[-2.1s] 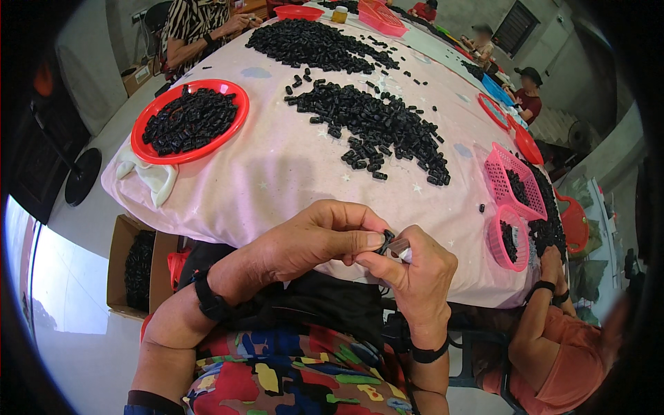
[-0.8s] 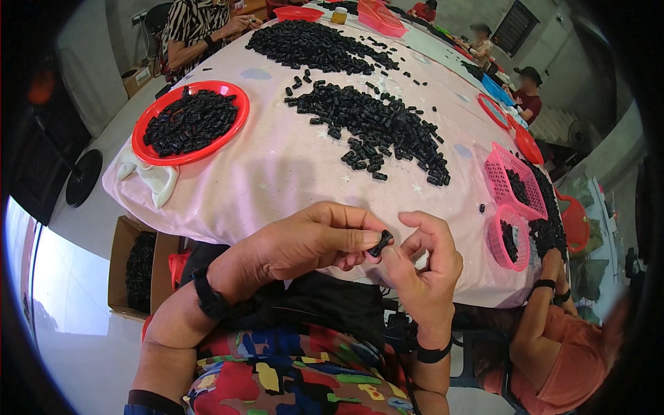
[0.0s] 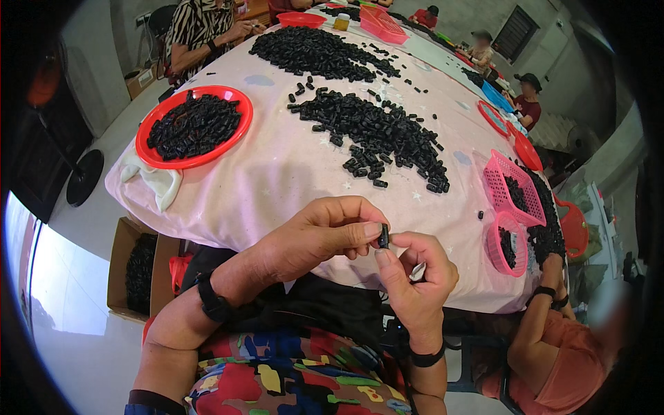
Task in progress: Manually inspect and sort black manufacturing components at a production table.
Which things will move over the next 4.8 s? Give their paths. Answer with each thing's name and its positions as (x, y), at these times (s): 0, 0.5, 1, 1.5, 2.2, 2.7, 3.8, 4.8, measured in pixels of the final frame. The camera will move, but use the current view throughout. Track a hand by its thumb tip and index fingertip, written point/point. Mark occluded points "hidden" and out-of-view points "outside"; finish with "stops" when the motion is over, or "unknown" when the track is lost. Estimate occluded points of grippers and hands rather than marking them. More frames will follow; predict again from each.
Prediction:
small blade with white wrapped handle: (417, 274) (404, 285) (401, 292) (412, 263) (403, 257) (403, 257) (401, 256) (416, 257)
left hand: (376, 228)/(385, 228) (374, 226)/(384, 229) (378, 230)/(389, 230) (381, 233)/(396, 234) (382, 241)/(395, 241) (383, 239)/(392, 240) (380, 238)/(390, 242) (372, 226)/(388, 228)
right hand: (382, 253)/(395, 237) (376, 253)/(391, 236) (375, 254)/(391, 242) (360, 266)/(400, 252) (354, 262)/(400, 252) (355, 263)/(401, 254) (357, 261)/(395, 254) (389, 250)/(400, 237)

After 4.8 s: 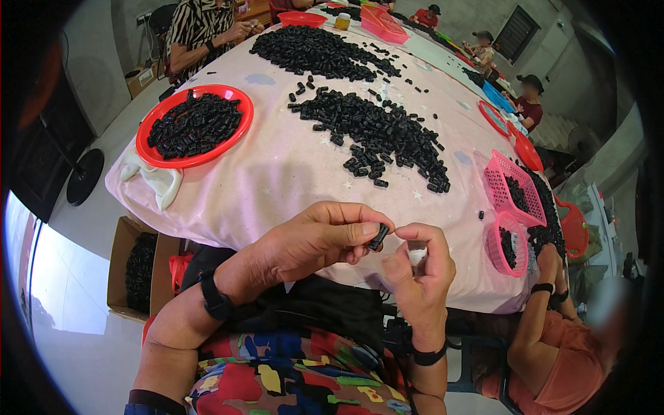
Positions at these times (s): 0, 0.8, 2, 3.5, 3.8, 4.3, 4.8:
small black plastic component: (378, 237) hidden (385, 252) (385, 255) (383, 252) (382, 249) (382, 247)
small blade with white wrapped handle: (417, 256) (408, 271) (407, 261) (405, 265) (403, 263) (405, 261) (418, 265)
left hand: (373, 225)/(389, 227) (381, 246)/(388, 244) (379, 246)/(395, 242) (380, 250)/(391, 249) unknown
right hand: (390, 250)/(401, 237) (369, 262)/(387, 234) (362, 273)/(393, 258) (360, 267)/(400, 263) (361, 265)/(399, 262) (360, 267)/(397, 260) (371, 262)/(397, 249)

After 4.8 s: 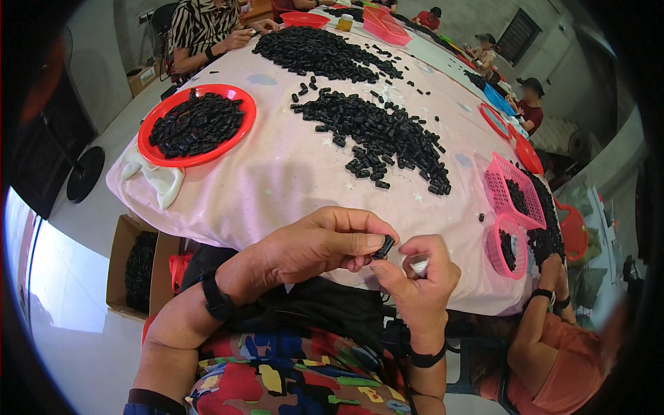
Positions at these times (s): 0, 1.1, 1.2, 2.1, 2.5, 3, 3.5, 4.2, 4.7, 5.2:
small black plastic component: (384, 248) (386, 249) (387, 247) (396, 256) (392, 244) (393, 244) (394, 243) (395, 249) (396, 247) (395, 241)
small blade with white wrapped handle: (419, 267) (414, 282) (412, 280) (430, 286) (415, 292) (414, 292) (422, 285) (421, 285) (429, 281) (434, 268)
left hand: (380, 238)/(393, 239) (384, 257)/(395, 250) (384, 257)/(394, 252) (388, 247)/(397, 248) (385, 235)/(393, 239) (386, 237)/(394, 238) (385, 235)/(395, 236) (384, 245)/(394, 240) (389, 233)/(392, 245) (389, 226)/(384, 245)
right hand: (373, 264)/(398, 250) (377, 269)/(393, 235) (376, 269)/(392, 235) (389, 273)/(407, 237) (389, 257)/(401, 243) (391, 260)/(403, 248) (388, 259)/(404, 251) (395, 258)/(406, 247) (397, 257)/(408, 246) (407, 248)/(407, 237)

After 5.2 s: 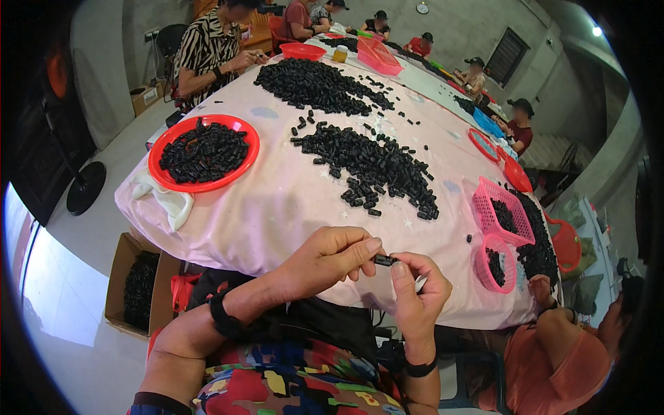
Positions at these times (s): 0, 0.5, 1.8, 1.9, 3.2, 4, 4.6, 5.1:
small black plastic component: (385, 260) (388, 262) (382, 271) (380, 268) (370, 235) (379, 255) (378, 255) (386, 256)
small blade with white wrapped handle: (420, 283) (420, 283) (413, 290) (412, 287) (391, 249) (411, 275) (418, 277) (416, 278)
left hand: (379, 247)/(375, 265) (377, 270)/(383, 261) (373, 264)/(381, 259) (371, 263)/(379, 259) (354, 231)/(358, 222) (371, 251)/(379, 249) (368, 243)/(379, 252) (376, 258)/(380, 259)
right hand: (396, 266)/(396, 257) (396, 265)/(396, 260) (387, 276)/(392, 262) (386, 275)/(390, 261) (368, 244)/(373, 232) (383, 262)/(387, 249) (388, 264)/(392, 250) (387, 263)/(390, 255)

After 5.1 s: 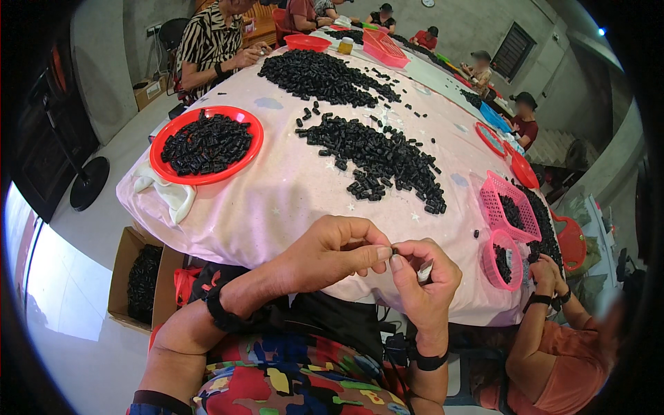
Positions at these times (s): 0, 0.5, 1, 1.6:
right hand: (395, 258)/(398, 250) (398, 257)/(403, 249) (403, 255)/(406, 246) (383, 265)/(391, 258)

